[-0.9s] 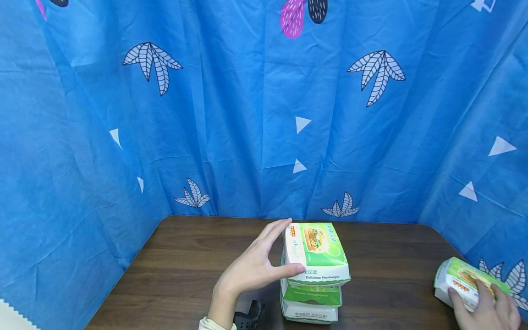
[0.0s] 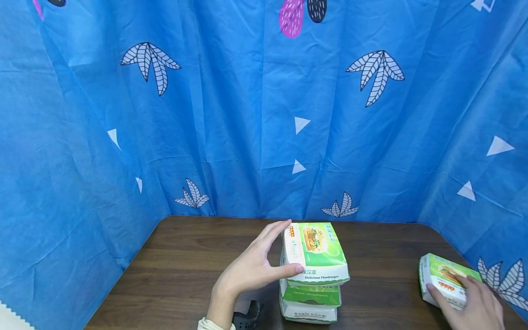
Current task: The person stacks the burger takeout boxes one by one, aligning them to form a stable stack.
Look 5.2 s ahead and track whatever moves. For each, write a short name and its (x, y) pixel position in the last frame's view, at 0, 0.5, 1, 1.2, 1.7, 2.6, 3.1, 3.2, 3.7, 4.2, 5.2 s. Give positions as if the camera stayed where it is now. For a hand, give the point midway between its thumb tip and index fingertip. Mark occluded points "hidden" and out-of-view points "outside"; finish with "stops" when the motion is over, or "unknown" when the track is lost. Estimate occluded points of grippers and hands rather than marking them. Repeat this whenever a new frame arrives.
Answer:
green and white burger box: (450, 282) (447, 283) (449, 282) (448, 282) (448, 282) (443, 278) (439, 273) (438, 271) (432, 263) (426, 252) (410, 239)
right hand: (451, 286) (449, 285) (450, 285) (451, 286) (454, 287) (454, 284) (449, 280) (448, 279) (443, 269) (439, 256) (422, 241)

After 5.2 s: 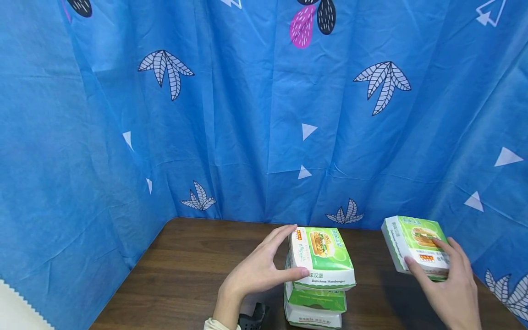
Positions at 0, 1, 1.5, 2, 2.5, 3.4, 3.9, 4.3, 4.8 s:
green and white burger box: (416, 247) (396, 240) (386, 238) (376, 239) (364, 245) (355, 244) (345, 241) (341, 239) (335, 238)
right hand: (428, 249) (409, 242) (403, 242) (393, 244) (382, 249) (370, 247) (367, 246) (363, 245) (358, 243)

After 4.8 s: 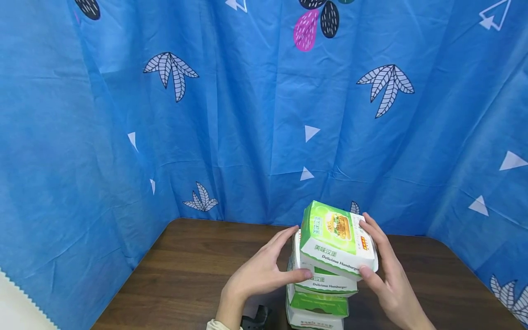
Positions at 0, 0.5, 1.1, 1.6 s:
green and white burger box: (338, 239) (331, 238) (328, 238) (325, 240)

